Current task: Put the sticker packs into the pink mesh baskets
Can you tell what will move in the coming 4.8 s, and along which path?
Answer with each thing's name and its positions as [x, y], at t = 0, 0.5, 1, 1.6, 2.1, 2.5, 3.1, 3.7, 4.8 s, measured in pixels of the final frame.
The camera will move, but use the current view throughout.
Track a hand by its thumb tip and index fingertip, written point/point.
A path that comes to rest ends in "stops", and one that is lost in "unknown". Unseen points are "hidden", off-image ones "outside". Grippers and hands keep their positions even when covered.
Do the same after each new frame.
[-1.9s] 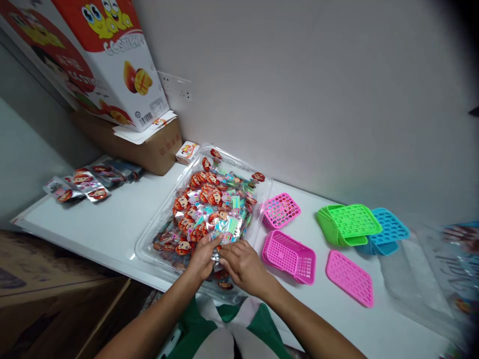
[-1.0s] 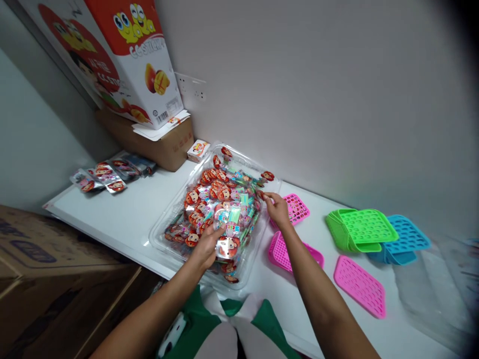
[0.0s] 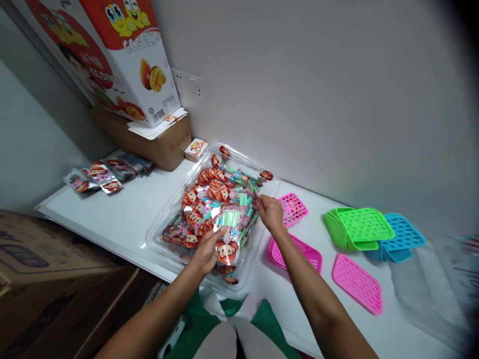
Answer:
bunch of princess sticker packs: [229, 235] [234, 237] [238, 236] [239, 241] [236, 244] [227, 235] [211, 220] [195, 216] [205, 263]
princess sticker pack: hidden hidden hidden hidden hidden [253, 231] [247, 221] [242, 251] [242, 268]
left hand: [227, 228]/[229, 226] [230, 227]/[229, 228] [241, 236]/[233, 229] [242, 240]/[239, 227] [242, 243]/[238, 229] [234, 236]/[227, 225] [216, 223]/[212, 215] [203, 217]/[202, 213] [215, 264]/[216, 260]
right hand: [259, 202]/[258, 199] [241, 257]/[232, 245] [251, 229]/[252, 218] [248, 230]/[253, 219] [245, 231]/[245, 227] [251, 219]/[251, 213] [247, 209]/[248, 207] [251, 216]/[244, 213] [241, 237]/[244, 230]

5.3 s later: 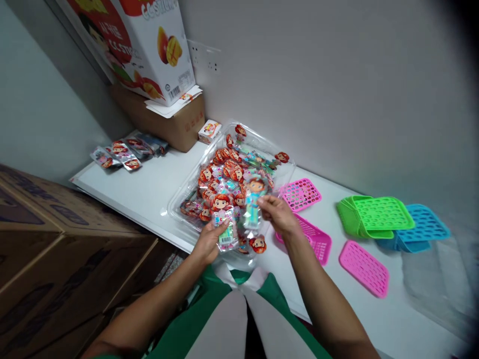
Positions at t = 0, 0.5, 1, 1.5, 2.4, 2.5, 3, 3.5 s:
bunch of princess sticker packs: [225, 223] [221, 238] [220, 231] [224, 232] [228, 231] [233, 235] [260, 262] [278, 267]
princess sticker pack: hidden [242, 212] [242, 225] hidden hidden hidden hidden hidden
left hand: [230, 220]/[230, 218] [225, 234]/[227, 227] [223, 223]/[223, 217] [225, 221]/[227, 220] [239, 237]/[233, 221] [245, 242]/[235, 225] [264, 270]/[254, 245] [282, 279]/[273, 253]
right hand: [255, 203]/[257, 207] [253, 226]/[244, 224] [251, 224]/[249, 226] [233, 234]/[233, 236] [241, 232]/[245, 236] [243, 237]/[247, 244] [285, 244]/[282, 229] [292, 245]/[297, 220]

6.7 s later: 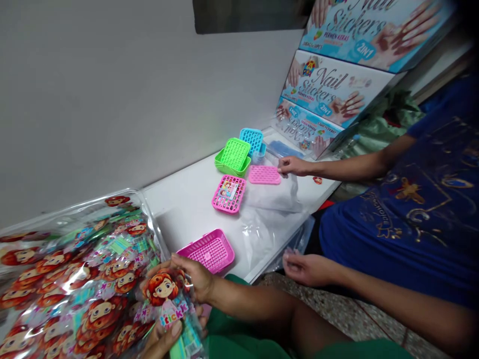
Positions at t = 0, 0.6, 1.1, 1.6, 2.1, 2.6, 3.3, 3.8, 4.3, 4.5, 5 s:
right hand: [282, 236]/[289, 253] [169, 255]/[152, 280] [172, 258]/[153, 282] [171, 258]/[154, 279] [172, 258]/[156, 280] [170, 260]/[156, 283] [168, 261]/[149, 282] stops

